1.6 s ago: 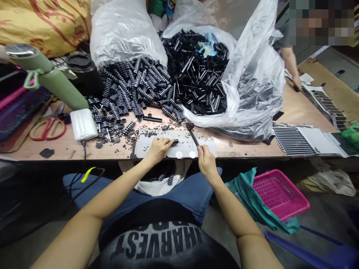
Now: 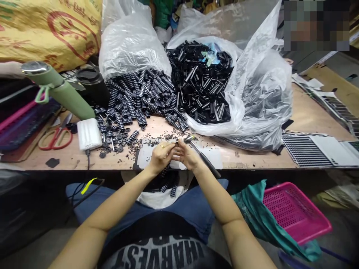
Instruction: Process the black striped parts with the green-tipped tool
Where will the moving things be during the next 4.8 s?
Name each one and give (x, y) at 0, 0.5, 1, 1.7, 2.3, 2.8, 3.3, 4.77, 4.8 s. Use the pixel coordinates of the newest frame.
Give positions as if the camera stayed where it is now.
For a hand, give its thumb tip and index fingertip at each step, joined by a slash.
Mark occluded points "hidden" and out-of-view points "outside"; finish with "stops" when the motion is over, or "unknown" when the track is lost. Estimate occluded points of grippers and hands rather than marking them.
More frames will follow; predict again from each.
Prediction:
smooth black strip: (173, 148) (166, 163) (157, 181) (167, 159) (168, 159) (168, 158) hidden hidden hidden
black striped part: hidden hidden (140, 122) (158, 152) (165, 160) (165, 160) (173, 153) hidden hidden
left hand: (175, 149)/(177, 146) (140, 115)/(140, 113) (146, 122)/(142, 113) (163, 137)/(167, 134) (170, 142)/(172, 144) (170, 143)/(174, 147) (170, 156)/(176, 151) (151, 117)/(147, 116) (151, 118)/(148, 117)
right hand: (179, 139)/(171, 144) (157, 169)/(169, 144) (151, 201)/(159, 162) (160, 176)/(168, 138) (163, 175)/(166, 140) (164, 173)/(168, 141) (198, 154)/(202, 152) (196, 132)/(196, 131) (196, 128)/(195, 127)

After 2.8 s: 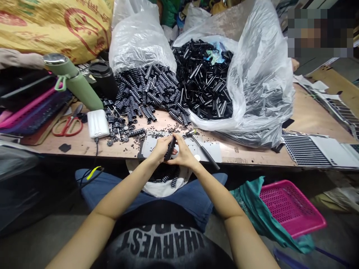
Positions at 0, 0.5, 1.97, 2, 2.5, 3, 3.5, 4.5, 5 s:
small hammer with green-marked tip: (204, 150) (202, 145) (199, 145) (199, 145) (199, 145) (199, 145) (199, 145) (192, 152) (170, 157)
black striped part: (169, 150) (176, 145) hidden hidden hidden hidden hidden hidden hidden
black striped part: hidden hidden hidden hidden (163, 124) (168, 134) (173, 145) (174, 147) (170, 149)
smooth black strip: hidden hidden hidden hidden (196, 118) (181, 137) (177, 142) hidden hidden
left hand: (174, 135)/(177, 138) (173, 148)/(179, 143) (156, 111)/(152, 111) (156, 112)/(153, 111) (171, 118)/(171, 118) unknown
right hand: (167, 161)/(172, 132) (200, 148)/(203, 146) (198, 126)/(198, 125) (198, 123)/(198, 122) (194, 118)/(193, 119) (180, 147)/(184, 122) (172, 159)/(180, 129) (196, 157)/(196, 160) (175, 159)/(176, 162)

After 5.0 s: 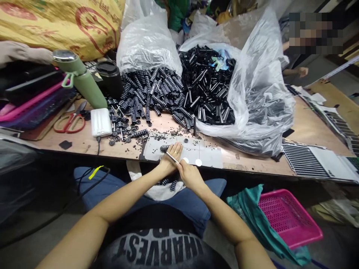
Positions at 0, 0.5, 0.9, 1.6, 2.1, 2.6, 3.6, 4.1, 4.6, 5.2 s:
small hammer with green-marked tip: (174, 159) (203, 145) (208, 159) (208, 159) (208, 159) (208, 159) (208, 159) (208, 159) (208, 159) (204, 149)
black striped part: (172, 150) (168, 153) (165, 155) hidden hidden hidden hidden hidden hidden hidden
smooth black strip: (195, 126) (195, 126) (193, 121) (177, 146) (175, 143) (176, 138) (179, 152) (176, 144) (175, 148) hidden
black striped part: hidden hidden hidden hidden hidden (148, 114) (154, 118) (172, 143) (173, 150) (177, 147)
left hand: (180, 154)/(183, 144) (167, 163)/(175, 157) (177, 161)/(175, 161) (176, 154)/(175, 146) (175, 143)/(174, 144) (179, 140)/(179, 142) (153, 107)/(158, 105) (176, 126)/(178, 131) (180, 134)/(182, 138) (173, 149)/(180, 145)
right hand: (177, 161)/(178, 164) (200, 136)/(202, 135) (195, 126)/(194, 123) (177, 140)/(178, 143) (170, 155)/(179, 130) (182, 141)/(180, 136) (174, 159)/(184, 140) (171, 157)/(180, 126) (169, 158)/(179, 132) (206, 154)/(205, 156)

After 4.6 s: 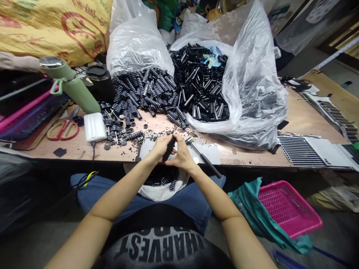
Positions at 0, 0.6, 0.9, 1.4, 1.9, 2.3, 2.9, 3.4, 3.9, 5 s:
small hammer with green-marked tip: (204, 158) (200, 148) (188, 146) (184, 145) (197, 151) stops
black striped part: hidden hidden hidden hidden hidden (157, 113) (170, 143) (165, 148) (166, 154) (174, 148)
smooth black strip: hidden hidden hidden hidden hidden (189, 99) (180, 150) (173, 146) (173, 153) (176, 146)
left hand: (174, 134)/(177, 139) (169, 151)/(176, 146) (177, 156)/(179, 145) (169, 149)/(171, 146) (144, 107)/(138, 102) (161, 112)/(160, 109) (175, 145)/(173, 146) (176, 150)/(170, 152) (169, 141)/(173, 141) (172, 152)/(177, 145)
right hand: (165, 159)/(173, 133) (202, 153)/(202, 155) (187, 154)/(185, 158) (184, 148)/(186, 152) (192, 123)/(193, 121) (182, 105)/(191, 89) (172, 146)/(172, 146) (171, 150)/(176, 133) (166, 170)/(175, 137) (180, 153)/(186, 141)

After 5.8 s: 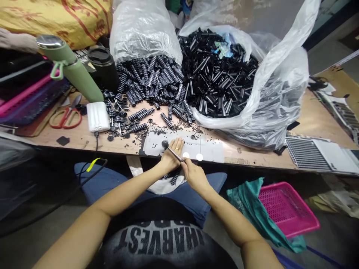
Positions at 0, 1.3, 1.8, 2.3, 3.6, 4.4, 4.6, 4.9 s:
small hammer with green-marked tip: (176, 155) hidden (208, 145) (215, 133) (215, 133) (215, 133) (214, 136) (206, 138)
black striped part: hidden (168, 120) (171, 120) (164, 133) (169, 144) (176, 143) stops
smooth black strip: hidden hidden hidden (211, 113) (174, 145) (178, 143) hidden hidden
left hand: (183, 154)/(184, 141) (159, 128)/(162, 121) (172, 121)/(173, 119) (169, 122)/(167, 125) (172, 130)/(175, 131) (176, 146)/(180, 137) (172, 147)/(178, 142) (171, 147)/(178, 143)
right hand: (184, 163)/(183, 161) (164, 138)/(161, 127) (201, 139)/(201, 138) (209, 115)/(208, 114) (168, 162)/(176, 127) (175, 150)/(182, 133) (203, 133)/(204, 131) (202, 137)/(204, 140)

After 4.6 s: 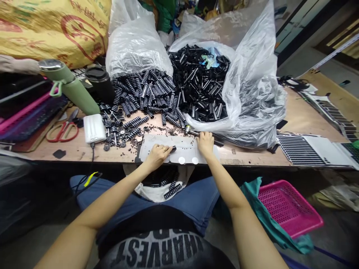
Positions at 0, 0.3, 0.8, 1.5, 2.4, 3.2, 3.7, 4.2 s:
small hammer with green-marked tip: (205, 138) (198, 141) (187, 150) (165, 155) (184, 142) (193, 148) stops
left hand: (167, 152)/(173, 148) (166, 153)/(173, 148) (167, 153)/(173, 147) (175, 158)/(175, 145) (170, 156)/(174, 151) (128, 138)/(130, 140) (131, 139)/(133, 140) (128, 141)/(130, 142)
right hand: (196, 137)/(197, 134) (195, 140)/(197, 143) (188, 153)/(188, 160) (166, 157)/(169, 158) (182, 142)/(186, 147) (174, 177)/(170, 173) (155, 177)/(160, 170) (149, 173)/(152, 174)

